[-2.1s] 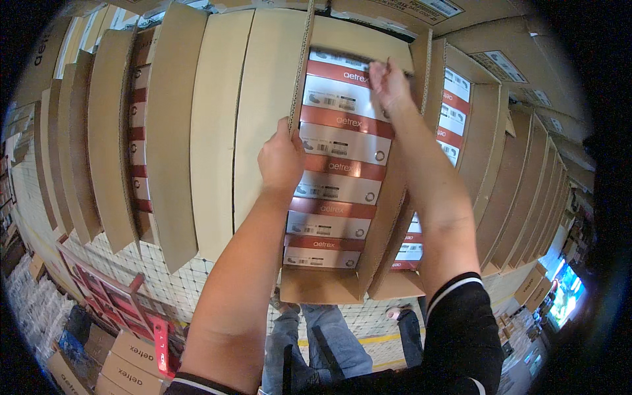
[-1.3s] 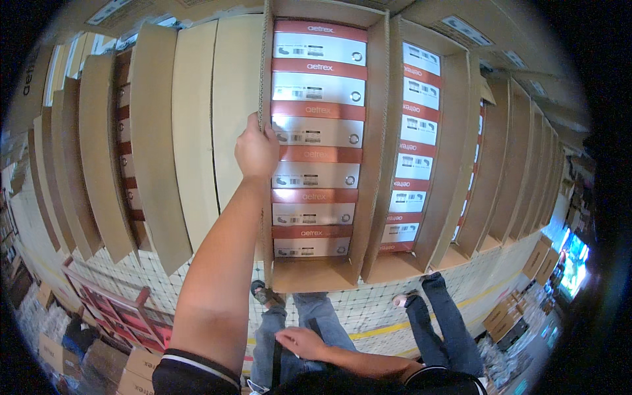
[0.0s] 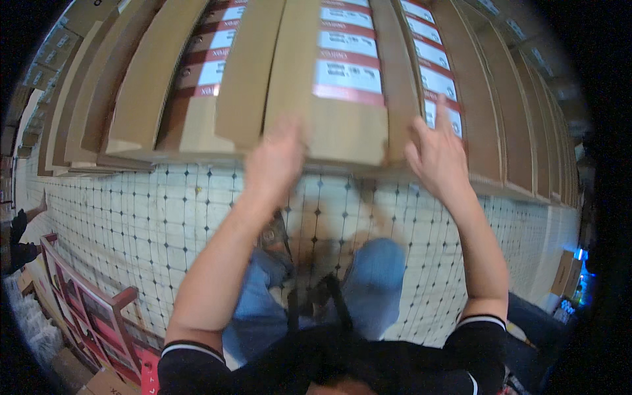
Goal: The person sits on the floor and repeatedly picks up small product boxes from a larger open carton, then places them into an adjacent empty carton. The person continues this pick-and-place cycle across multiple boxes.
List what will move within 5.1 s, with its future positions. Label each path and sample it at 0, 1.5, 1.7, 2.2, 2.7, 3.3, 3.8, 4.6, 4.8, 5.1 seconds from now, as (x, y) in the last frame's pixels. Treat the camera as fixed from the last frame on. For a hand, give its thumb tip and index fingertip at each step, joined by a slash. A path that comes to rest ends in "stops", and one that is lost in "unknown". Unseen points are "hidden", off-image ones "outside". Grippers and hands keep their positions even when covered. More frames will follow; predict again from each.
cardboard carton of shoe boxes: (341, 64) (327, 56) (328, 56) (332, 73) (333, 73) (334, 70) (334, 66) (335, 61) (334, 59) (334, 54)
left hand: (298, 142)/(289, 112) (266, 116)/(264, 93) (269, 101)/(267, 82) (281, 90)/(285, 79) (276, 93)/(280, 79) (280, 93)/(284, 78) (279, 93)/(284, 80) (282, 95)/(287, 85) (282, 85)/(284, 64) (285, 68)/(274, 38)
right hand: (405, 141)/(409, 123) (302, 110)/(317, 91) (313, 107)/(331, 93) (333, 202)/(342, 180) (407, 94)/(412, 62) (409, 96)/(415, 70) (409, 97)/(414, 73) (409, 100)/(414, 75) (408, 103)/(414, 80) (407, 113)/(415, 88)

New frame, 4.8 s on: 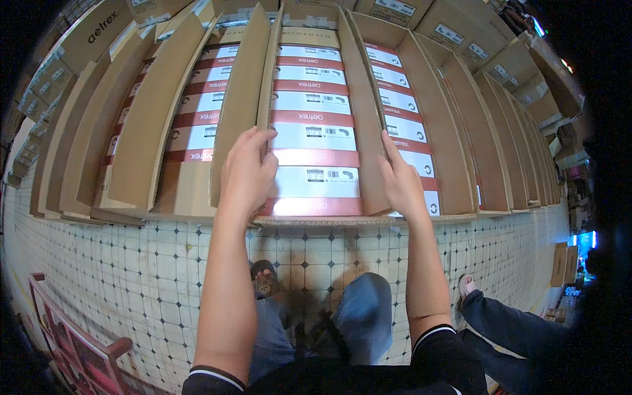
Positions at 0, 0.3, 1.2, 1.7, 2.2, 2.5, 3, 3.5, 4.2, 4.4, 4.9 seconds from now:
cardboard carton of shoe boxes: (312, 123) (313, 126) (314, 125) (324, 136) (311, 115) (310, 121) (337, 113) stops
cardboard carton of shoe boxes: (200, 117) (200, 117) (200, 117) (200, 117) (200, 117) (200, 117) (200, 117) (241, 116) (233, 138) (228, 137) (227, 128)
left hand: (268, 156)/(268, 134) (269, 137)/(258, 107) (281, 70)/(269, 65) (283, 70)/(270, 65) (272, 68)/(260, 65) (272, 68)/(257, 65) (204, 159)/(206, 154) (201, 173)/(195, 140) (169, 188)/(163, 167) (149, 177)/(145, 160) (147, 180)/(147, 159)
right hand: (381, 160)/(385, 135) (380, 169)/(387, 143) (328, 83)/(331, 82) (338, 35)/(328, 41) outside outside (213, 319)/(223, 310) (240, 191)/(250, 158) (265, 175)/(261, 166) stops

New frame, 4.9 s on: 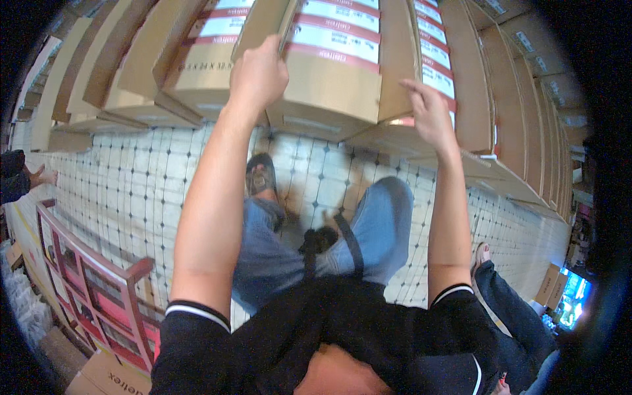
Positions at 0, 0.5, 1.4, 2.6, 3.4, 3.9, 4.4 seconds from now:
cardboard carton of shoe boxes: (334, 41) (339, 28) (334, 38) (337, 25) (338, 16) (336, 29) (342, 13)
left hand: (277, 58)/(278, 37) (289, 42)/(294, 34) (281, 39)/(287, 36) (286, 24)/outside outside stops
right hand: (412, 91)/(402, 81) (317, 66)/(328, 55) (393, 61)/(406, 45) (403, 66)/(400, 46) (391, 15)/(404, 11) outside unknown

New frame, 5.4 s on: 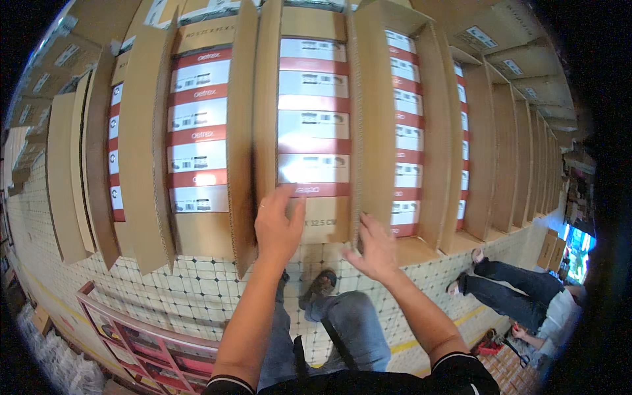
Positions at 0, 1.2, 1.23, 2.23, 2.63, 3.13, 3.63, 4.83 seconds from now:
cardboard carton of shoe boxes: (312, 123) (309, 158) (309, 158) (314, 139) (305, 127) (309, 158) (309, 150) (306, 144)
left hand: (308, 201)/(297, 185) (273, 222)/(273, 196) (273, 222)/(273, 196) (281, 224)/(280, 193) (264, 224)/(267, 203) (258, 222)/(243, 194) (271, 221)/(272, 192) (268, 183)/(259, 156)
right hand: (349, 248)/(362, 227) (373, 228)/(380, 226) (372, 228)/(380, 226) (347, 247)/(357, 232) (298, 199)/(310, 183) (315, 277)/(322, 269) (356, 223)/(376, 199) (365, 137)/(394, 104)

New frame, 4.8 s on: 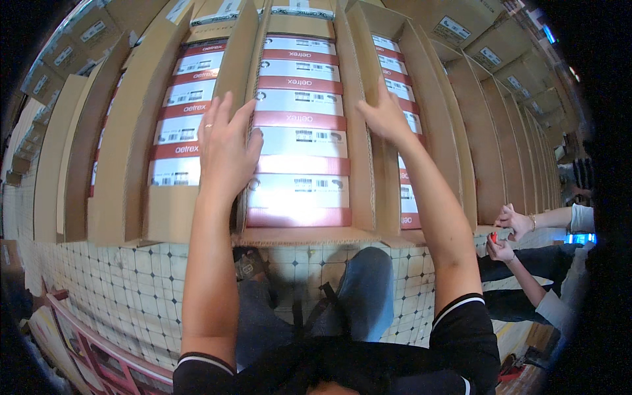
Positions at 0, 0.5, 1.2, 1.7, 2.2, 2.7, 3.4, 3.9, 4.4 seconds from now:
cardboard carton of shoe boxes: (299, 128) (294, 68) (295, 39) (291, 30) (295, 43) (199, 127) stops
cardboard carton of shoe boxes: (186, 118) (186, 118) (186, 118) (186, 118) (186, 118) (186, 118) (224, 133) (239, 110) (239, 99)
left hand: (255, 131)/(248, 101) (262, 107)/(243, 85) (268, 42)/(250, 54) (259, 44)/(245, 57) (258, 43)/(244, 56) (232, 108)/(225, 83) (136, 197)/(142, 158) (140, 185)/(146, 172) (149, 169)/(158, 156)
right hand: (359, 104)/(383, 77) (358, 87)/(369, 75) (319, 61)/(343, 43) outside/(324, 3) (277, 52)/(279, 60) (202, 211)/(243, 163) (241, 168)/(258, 135) (266, 142)/(268, 119) (272, 136)/(272, 117)

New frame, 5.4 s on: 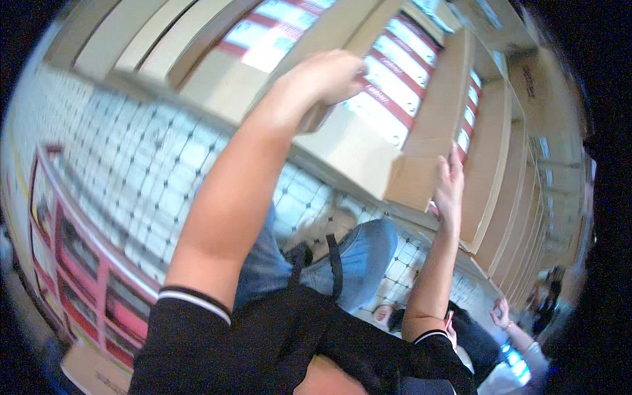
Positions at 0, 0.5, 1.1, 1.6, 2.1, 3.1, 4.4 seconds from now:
cardboard carton of shoe boxes: (385, 89) (377, 84) (372, 97) (365, 101) (371, 97) (370, 104) (383, 81)
left hand: (350, 86)/(360, 73) (347, 63)/(355, 58) (342, 58)/(351, 57) (347, 57)/(357, 56) (348, 63)/(356, 57) (363, 52)/(359, 33) (359, 50)/(357, 33)
right hand: (441, 158)/(449, 140) (346, 132)/(363, 114) (356, 215)/(366, 191) (434, 151)/(441, 132) (434, 152)/(439, 133) (426, 17)/(420, 23) (419, 90)/(428, 79)

